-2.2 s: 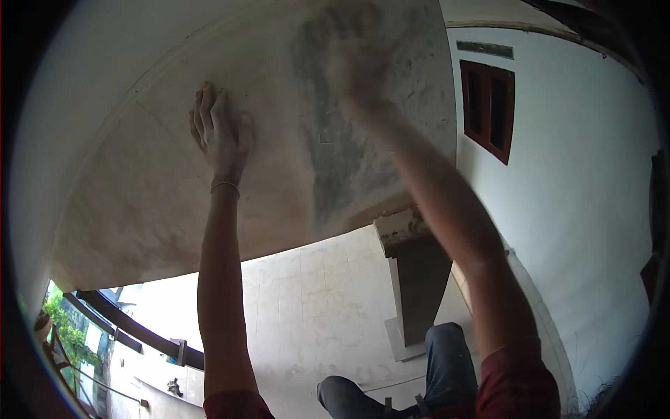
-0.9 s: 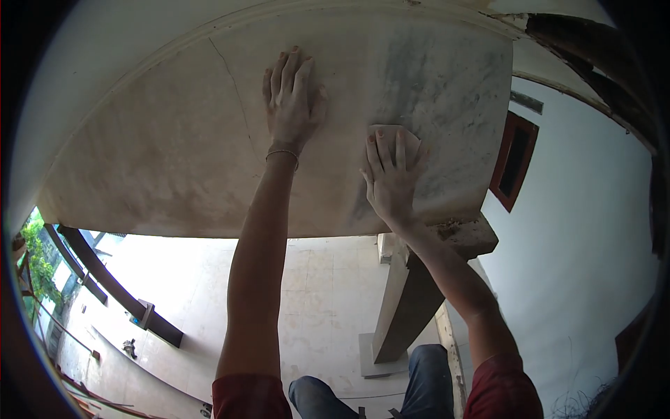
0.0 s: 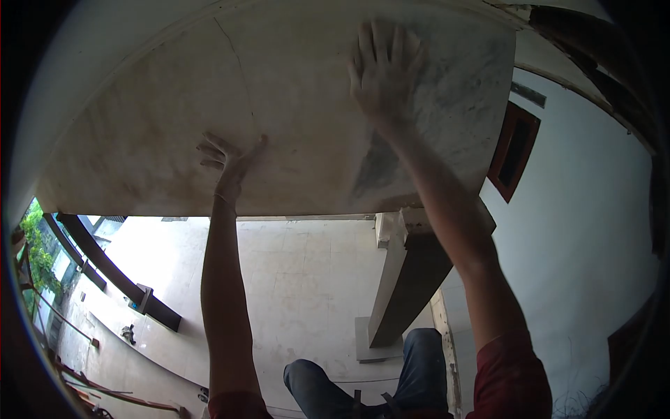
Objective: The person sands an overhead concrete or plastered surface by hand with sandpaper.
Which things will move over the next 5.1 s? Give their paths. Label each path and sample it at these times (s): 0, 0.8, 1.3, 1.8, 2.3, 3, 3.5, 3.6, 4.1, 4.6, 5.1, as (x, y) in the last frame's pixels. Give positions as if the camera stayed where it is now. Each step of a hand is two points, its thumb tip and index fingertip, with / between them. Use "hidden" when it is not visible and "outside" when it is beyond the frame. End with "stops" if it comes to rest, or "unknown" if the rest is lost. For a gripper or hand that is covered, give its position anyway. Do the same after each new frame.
sheet of sandpaper: (396, 52) (392, 119) (395, 77) (404, 65) (398, 69) (400, 111) (400, 122) (401, 81) (394, 126) (384, 175) (383, 169)
right hand: (354, 62)/(363, 33) (359, 127)/(366, 99) (359, 90)/(368, 62) (367, 80)/(371, 52) (360, 85)/(365, 57) (368, 121)/(373, 95) (370, 137)/(377, 110) (368, 90)/(377, 62) (365, 134)/(369, 109) (358, 190)/(366, 164) (353, 182)/(362, 155)

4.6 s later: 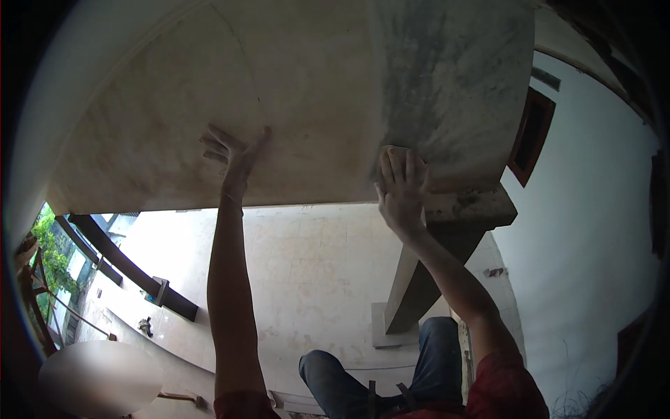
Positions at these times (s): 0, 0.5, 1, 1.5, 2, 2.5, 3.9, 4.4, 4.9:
sheet of sandpaper: (404, 164) (403, 158) (401, 51) (401, 35) (400, 32) hidden (408, 81) (408, 144) (405, 189)
right hand: (377, 180)/(385, 153) (371, 172)/(381, 144) (359, 65)/(367, 37) (354, 25)/outside (348, 18)/outside (343, 13)/outside (367, 92)/(369, 62) (378, 157)/(382, 130) (377, 198)/(383, 174)

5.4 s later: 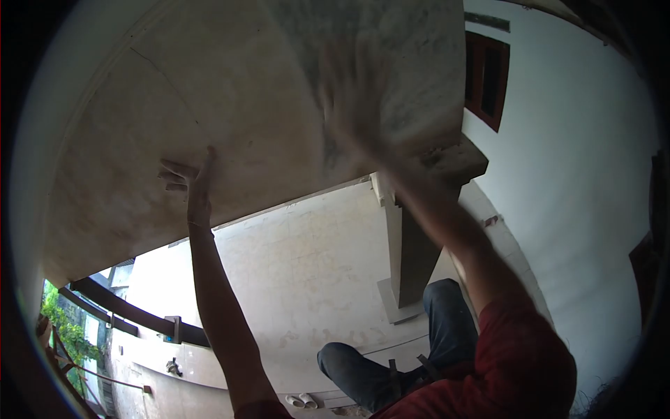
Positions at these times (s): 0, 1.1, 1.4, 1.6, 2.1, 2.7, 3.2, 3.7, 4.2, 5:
sheet of sandpaper: (356, 67) (515, 344) (515, 363) (511, 362) (505, 371) (506, 373) (534, 85) (458, 77) (459, 79) outside
left hand: (205, 150)/(168, 161) (419, 107)/(427, 78) (427, 78)/(424, 53) (394, 13)/outside (466, 75)/(474, 49) (442, 33)/(429, 16) (402, 50)/(411, 15) (403, 48)/(401, 10) (407, 44)/(389, 2) unknown
right hand: (321, 85)/(324, 52) (513, 347)/(513, 340) (511, 355)/(513, 354) (509, 353)/(509, 356) (507, 356)/(506, 358) (506, 356)/(507, 356) (523, 96)/(526, 68) (436, 100)/(438, 72) (436, 102)/(437, 76) outside

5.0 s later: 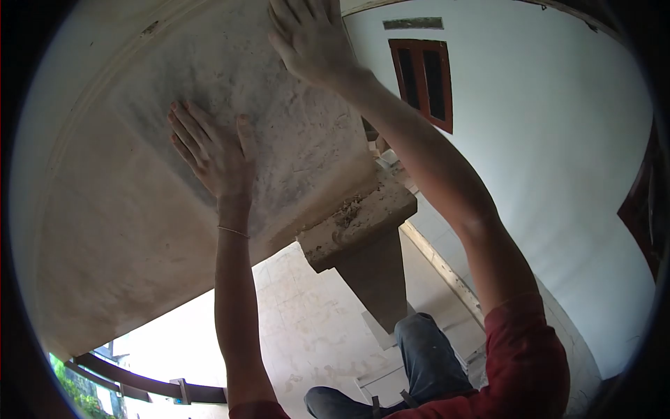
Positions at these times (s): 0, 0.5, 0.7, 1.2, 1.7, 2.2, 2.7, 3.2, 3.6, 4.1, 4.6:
sheet of sandpaper: (311, 8) (353, 93) (324, 9) (332, 28) (361, 115) (364, 136) (392, 143) (540, 369) (526, 398) (516, 378) (508, 372)
right hand: (283, 46)/(282, 13) (325, 125)/(320, 92) (280, 36)/(276, 6) (284, 34)/(279, 1) (335, 144)/(326, 111) (340, 159)/(330, 131) (389, 164)/(378, 139) (541, 368)/(546, 356) (527, 386)/(525, 389) (520, 367)/(522, 364) (501, 360)/(493, 367)

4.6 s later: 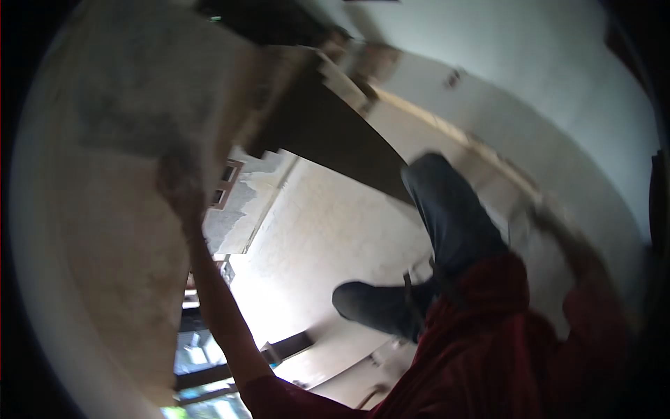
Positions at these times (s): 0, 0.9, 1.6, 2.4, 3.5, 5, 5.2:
sheet of sandpaper: (538, 217) (402, 199) (249, 216) (210, 169) (204, 170) (100, 142) (177, 154)
left hand: (195, 170)/(173, 155) (152, 236)/(154, 214) (253, 230)/(238, 212) (222, 168)/(199, 171) (216, 168)/(191, 165) (99, 137)/(83, 138) (194, 159)/(168, 155)
right hand: (525, 203)/(520, 213) (399, 183)/(395, 185) (216, 193)/(199, 176) (99, 106)/(80, 99) (97, 99)/(83, 96) (89, 95)/(77, 91) (97, 86)/(85, 83)

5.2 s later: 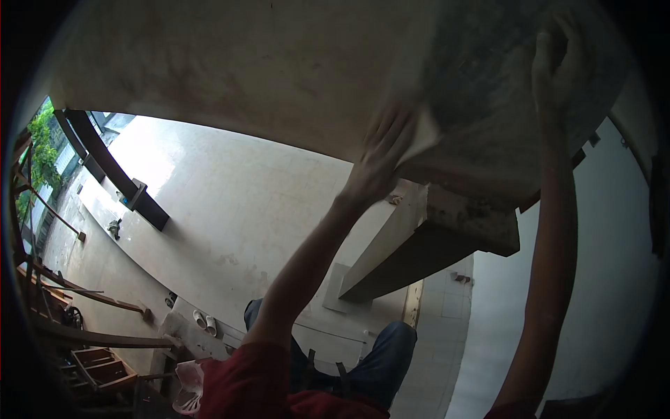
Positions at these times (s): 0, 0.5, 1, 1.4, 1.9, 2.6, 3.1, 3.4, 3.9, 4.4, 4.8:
sheet of sandpaper: (412, 130) outside outside (419, 151) (425, 131) (432, 133) (462, 55) (472, 40) (407, 150) (428, 115) outside
left hand: (405, 155)/(412, 117) (493, 22)/outside (487, 26)/outside (417, 173)/(418, 137) (428, 157)/(426, 117) (429, 147)/(441, 109) (460, 90)/(466, 45) (463, 73)/(477, 31) (406, 166)/(414, 131) (426, 138)/(432, 100) outside
right hand: (543, 27)/(555, 14) (542, 32)/(556, 19) (549, 46)/(563, 31) (551, 54)/(565, 38) (551, 53)/(566, 41) (549, 59)/(562, 44) (551, 60)/(562, 46) (551, 59)/(565, 46) (550, 58)/(564, 46) (550, 58)/(564, 46) (560, 62)/(573, 52)

